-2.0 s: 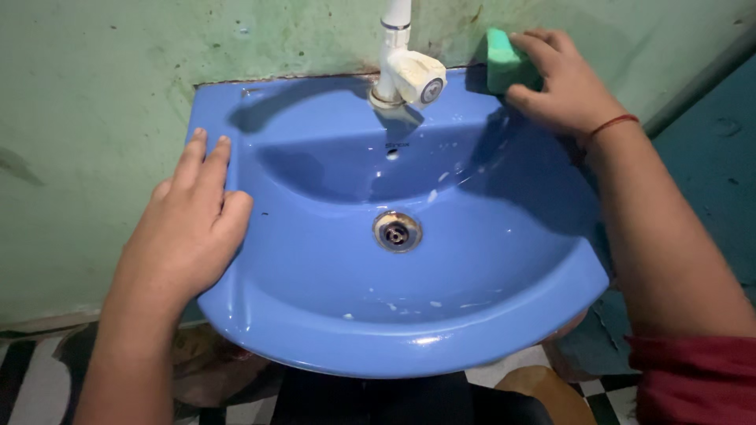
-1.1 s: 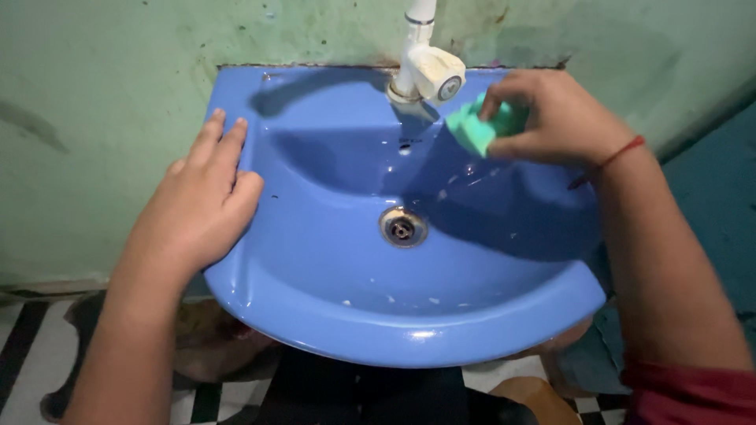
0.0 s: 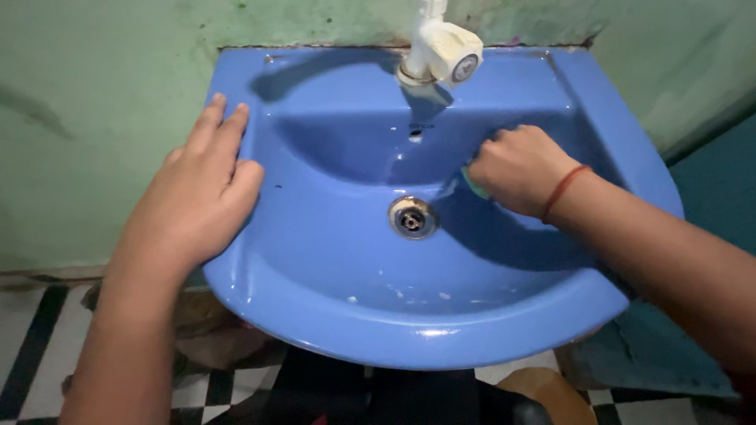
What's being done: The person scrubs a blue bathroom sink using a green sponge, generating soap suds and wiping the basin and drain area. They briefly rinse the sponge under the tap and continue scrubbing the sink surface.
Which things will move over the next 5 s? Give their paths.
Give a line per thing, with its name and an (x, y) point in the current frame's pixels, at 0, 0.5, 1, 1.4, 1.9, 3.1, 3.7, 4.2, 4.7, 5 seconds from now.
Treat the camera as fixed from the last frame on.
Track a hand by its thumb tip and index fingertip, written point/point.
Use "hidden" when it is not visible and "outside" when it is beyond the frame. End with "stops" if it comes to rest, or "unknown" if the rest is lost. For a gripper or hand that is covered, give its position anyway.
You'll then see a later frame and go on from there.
green sponge: (476, 181) (365, 211) (494, 159) (403, 230) (394, 227) stops
white plastic tap: (433, 45) (433, 45) (433, 45) (433, 45) (423, 23) (428, 9) (427, 10) (425, 9) stops
right hand: (496, 181)/(499, 181) (376, 220)/(371, 199) (515, 142)/(518, 149) (414, 246)/(402, 211) (419, 29)/(442, 7) (435, 49)/outside (432, 54)/outside (429, 54)/outside (389, 42)/(415, 38) (448, 27)/outside

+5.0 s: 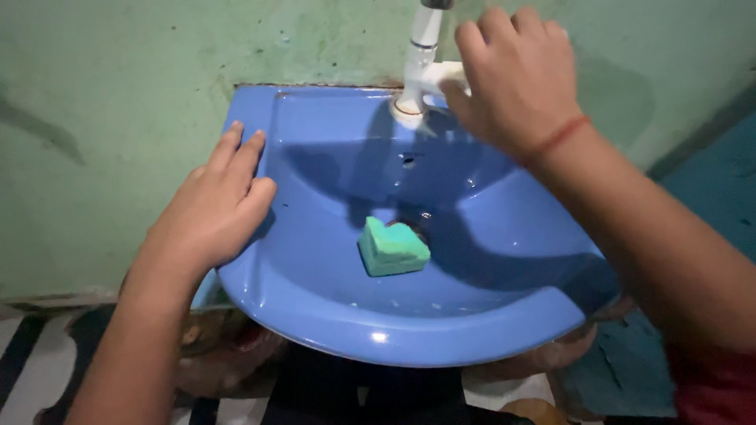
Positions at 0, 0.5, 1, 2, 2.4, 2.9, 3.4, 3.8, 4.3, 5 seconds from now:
green sponge: (393, 248) (432, 219) (459, 38) (446, 82) (444, 79) (440, 80) (422, 92) (425, 88) (428, 94) (463, 85)
right hand: (440, 84)/(471, 56) (442, 247)/(403, 190) (464, 50)/(472, 19) (470, 21)/(458, 64) (449, 26)/(466, 71) (472, 19)/(443, 73) (434, 48)/(436, 82) (434, 122)/(455, 62) (453, 42)/(438, 62) (493, 66)/(498, 88)

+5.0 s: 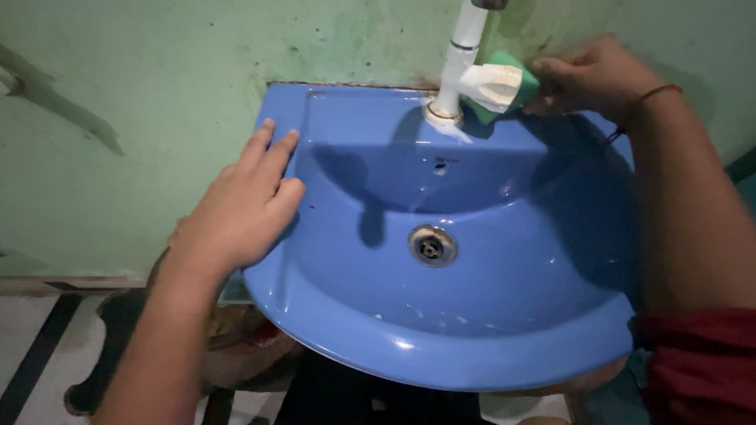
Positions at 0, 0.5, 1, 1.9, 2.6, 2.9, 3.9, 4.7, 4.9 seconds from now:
green sponge: (502, 86) (577, 119) (471, 180) (392, 109) (360, 239) (377, 101) (355, 265) (358, 267) (368, 267)
left hand: (290, 181)/(287, 130) (294, 181)/(292, 133) (299, 184)/(294, 136) (296, 185)/(286, 135) (299, 186)/(289, 138) (299, 186)/(293, 138) (284, 169)/(272, 133) (304, 203)/(279, 133) (157, 137)/(162, 134)
right hand: (537, 67)/(539, 89) (551, 72)/(574, 65) (471, 198)/(448, 137) (411, 93)/(422, 103) (377, 266)/(347, 219) (385, 121)/(400, 88) (358, 261)/(333, 239) (331, 263)/(351, 266) (348, 263)/(359, 255)

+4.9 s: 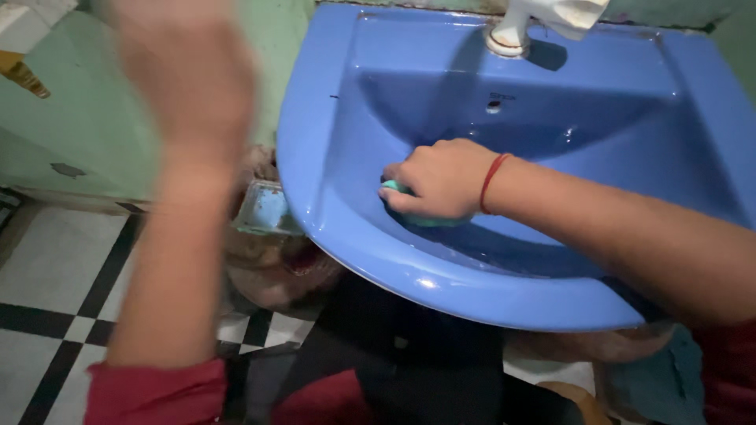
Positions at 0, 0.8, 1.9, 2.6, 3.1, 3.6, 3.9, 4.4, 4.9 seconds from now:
green sponge: (411, 203) (443, 211) (490, 46) outside (448, 70) (382, 135) (531, 226) (498, 64) (525, 15)
left hand: (206, 47)/(210, 43) (338, 130)/(337, 101) (268, 149)/(265, 110) (262, 148)/(264, 125) (273, 127)/(264, 122) (297, 138)/(292, 117) (292, 155)/(290, 137) (253, 176)/(248, 159) (227, 181)/(233, 153)
right hand: (391, 195)/(403, 190) (435, 229)/(409, 195) (460, 64)/(486, 76) outside/(490, 26) (462, 50)/(471, 39) (377, 166)/(367, 110) (528, 215)/(516, 197) (500, 39)/(469, 56) (515, 14)/(527, 17)

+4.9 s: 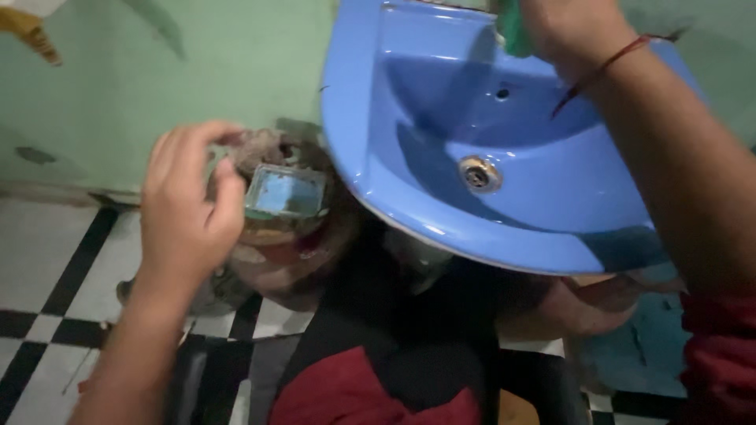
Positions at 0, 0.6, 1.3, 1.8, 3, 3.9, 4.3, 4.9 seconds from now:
green sponge: (513, 26) (183, 148) hidden hidden (193, 183) (167, 256) (280, 350) (540, 120)
left hand: (230, 164)/(236, 137) (172, 188)/(160, 171) (219, 202)/(223, 203) (215, 199)/(217, 201) (190, 173)/(192, 164) (157, 162)/(160, 146) (292, 77)/(291, 50) (400, 94)/(408, 75)
right hand: (504, 24)/(515, 29) (205, 153)/(180, 118) (245, 191)/(248, 194) (256, 200)/(255, 200) (198, 179)/(201, 144) (193, 229)/(118, 237) (351, 352)/(274, 244) (537, 173)/(554, 51)

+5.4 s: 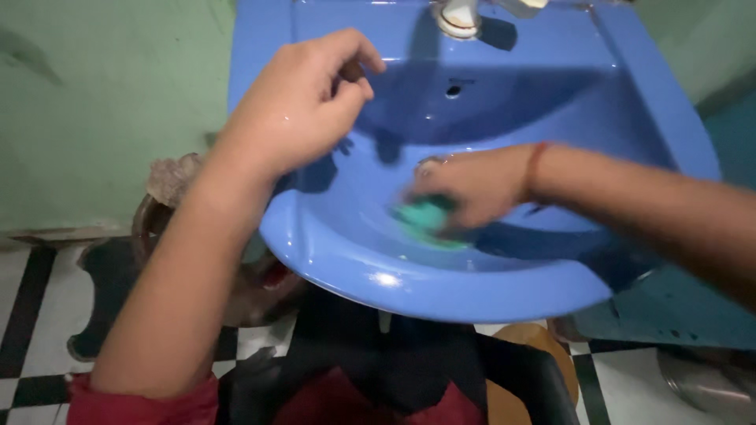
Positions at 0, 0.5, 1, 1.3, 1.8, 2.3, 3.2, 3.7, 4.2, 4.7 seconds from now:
green sponge: (430, 221) (353, 172) (340, 162) (633, 182) hidden hidden (374, 216) (441, 227) (489, 131) (405, 232)
left hand: (364, 86)/(374, 67) (343, 63)/(361, 40) (345, 58)/(357, 36) (343, 56)/(349, 34) (337, 58)/(347, 40) (337, 54)/(347, 36) (334, 56)/(349, 39) (330, 55)/(344, 52) (335, 61)/(345, 46) (341, 72)/(355, 57)
right hand: (442, 237)/(408, 203) (346, 180)/(342, 148) (337, 176)/(322, 148) (552, 204)/(560, 198) (472, 211)/(473, 212) (466, 217)/(449, 210) (387, 233)/(377, 227) (424, 236)/(415, 226) (474, 203)/(480, 183) (405, 242)/(388, 227)

